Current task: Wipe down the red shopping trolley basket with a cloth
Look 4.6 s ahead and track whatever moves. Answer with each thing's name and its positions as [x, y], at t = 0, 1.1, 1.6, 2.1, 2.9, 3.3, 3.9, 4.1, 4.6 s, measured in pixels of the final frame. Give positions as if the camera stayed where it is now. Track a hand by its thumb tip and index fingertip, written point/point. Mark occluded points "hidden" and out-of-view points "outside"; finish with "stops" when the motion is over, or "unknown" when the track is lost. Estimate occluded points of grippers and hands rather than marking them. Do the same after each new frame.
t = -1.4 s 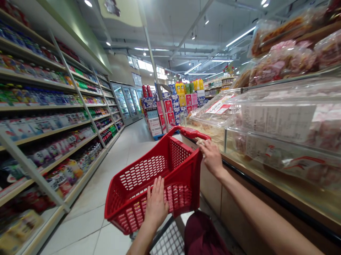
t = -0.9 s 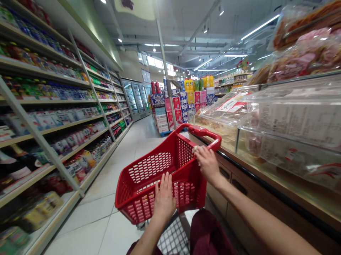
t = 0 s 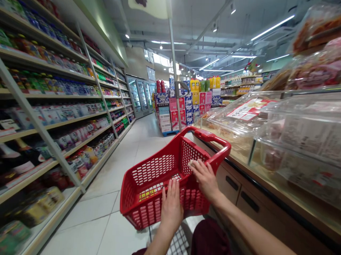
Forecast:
red shopping trolley: [169, 178] [167, 180] [169, 170] [171, 162] [161, 171] [162, 171] [167, 171] [168, 169] [168, 169]
small white cloth: [192, 164] [190, 164] [212, 147] [194, 163] [170, 169] [174, 164] [189, 155] [187, 156] [192, 151]
left hand: [177, 203]/[178, 182] [169, 200]/[169, 183] unknown
right hand: [198, 175]/[188, 168] [197, 173]/[188, 165] [209, 159]/[205, 153] [197, 171]/[192, 166] [180, 170]/[172, 167] [182, 167]/[174, 163] [193, 163]/[187, 157] [192, 165]/[185, 159] [195, 163]/[188, 155]

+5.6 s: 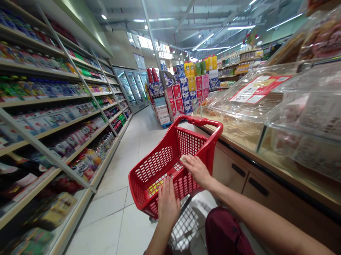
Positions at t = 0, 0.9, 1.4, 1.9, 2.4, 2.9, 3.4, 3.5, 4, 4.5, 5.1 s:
red shopping trolley: [172, 165] [172, 167] [171, 167] [173, 165] [172, 166] [172, 165] [172, 165] [171, 165] [169, 164] [170, 163] [178, 159]
small white cloth: [183, 159] [193, 149] [180, 167] [186, 158] [188, 155] [175, 170] [188, 155] [186, 154] [172, 166] [179, 171] [193, 177]
left hand: [175, 198]/[171, 179] [176, 198]/[171, 180] [176, 198]/[172, 180] [175, 199]/[172, 180] [174, 198]/[171, 180] [163, 202]/[160, 185] [152, 208]/[152, 191] [153, 207]/[152, 191] [171, 203]/[166, 185] [167, 209]/[166, 188] [173, 202]/[175, 186]
right hand: [190, 166]/[181, 162] [195, 160]/[188, 154] [188, 171]/[181, 167] [193, 168]/[184, 163] [193, 166]/[185, 159] [186, 175]/[176, 171] [197, 164]/[186, 158] [196, 161]/[184, 156] [176, 173]/[169, 170] [186, 178]/[177, 174] [198, 184]/[189, 178]

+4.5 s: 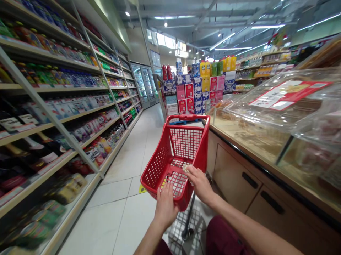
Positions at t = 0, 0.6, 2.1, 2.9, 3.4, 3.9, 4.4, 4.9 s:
red shopping trolley: [178, 161] [186, 158] [190, 158] stops
small white cloth: [186, 169] [200, 178] [208, 175] [201, 181] [217, 172] [212, 175] [207, 177] [223, 174]
left hand: [172, 205]/[172, 184] [178, 200]/[180, 184] [190, 206]/[190, 182] stops
right hand: [193, 178]/[184, 173] [206, 187]/[196, 179] [218, 190]/[208, 178] [216, 193]/[204, 182] [223, 190]/[211, 176] [221, 190]/[210, 176] [221, 192]/[208, 180] [228, 190]/[217, 177]

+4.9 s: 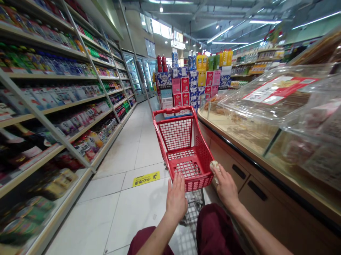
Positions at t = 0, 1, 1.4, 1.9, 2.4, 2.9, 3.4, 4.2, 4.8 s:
small white cloth: [214, 166] [212, 165] [216, 165] [199, 173] [215, 165] [197, 173] [204, 166] [201, 167] [179, 177]
left hand: [182, 197]/[183, 176] [183, 199]/[185, 177] [183, 200]/[184, 179] [183, 200]/[184, 179] [182, 200]/[183, 179] [182, 201]/[184, 179] [181, 200]/[184, 179] [184, 197]/[185, 177] [175, 178]/[179, 171]
right hand: [218, 181]/[208, 169] [216, 181]/[206, 168] [220, 182]/[210, 169] [214, 185]/[203, 175] [220, 181]/[209, 169] [212, 184]/[199, 173] [212, 181]/[201, 169] [206, 180]/[199, 169] [199, 178]/[195, 170]

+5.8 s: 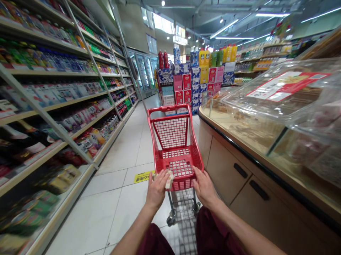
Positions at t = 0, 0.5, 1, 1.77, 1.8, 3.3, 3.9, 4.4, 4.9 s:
red shopping trolley: [176, 149] [174, 150] [175, 151] [172, 152] [172, 152] [175, 157] stops
small white cloth: [169, 179] [184, 183] [175, 185] [200, 178] [197, 177] [154, 159] [163, 167] [175, 166] [157, 161]
left hand: [166, 182]/[174, 175] [177, 183]/[182, 176] [170, 185]/[177, 178] [193, 177]/[198, 171] [191, 176]/[197, 171] [150, 163]/[155, 155] [157, 166]/[160, 159] [167, 168]/[172, 162] [157, 165]/[161, 158]
right hand: [196, 181]/[192, 167] [195, 182]/[191, 170] [199, 185]/[194, 173] [209, 176]/[205, 176] [210, 176]/[206, 175] [205, 166]/[201, 168] stops

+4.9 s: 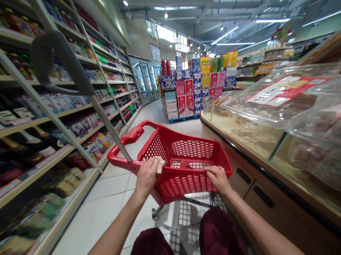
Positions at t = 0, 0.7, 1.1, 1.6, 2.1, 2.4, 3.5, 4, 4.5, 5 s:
small white cloth: [159, 164] [172, 166] [170, 166] [176, 168] [188, 167] [220, 166] [219, 166] [227, 167] [208, 166] [201, 162]
left hand: [159, 169]/[163, 162] [165, 176]/[170, 164] [160, 169]/[160, 167] [159, 170]/[162, 168] [161, 171]/[163, 168] [162, 171]/[163, 167] [163, 172]/[166, 168] [162, 171]/[165, 168] [163, 170]/[166, 167] [161, 172]/[164, 166]
right hand: [208, 171]/[203, 172] [173, 173]/[170, 165] [176, 172]/[170, 167] [174, 174]/[172, 172] [198, 176]/[188, 168] [222, 173]/[214, 164] [226, 169]/[220, 163] [223, 168]/[217, 162] [208, 169]/[205, 165] [209, 169]/[201, 162]

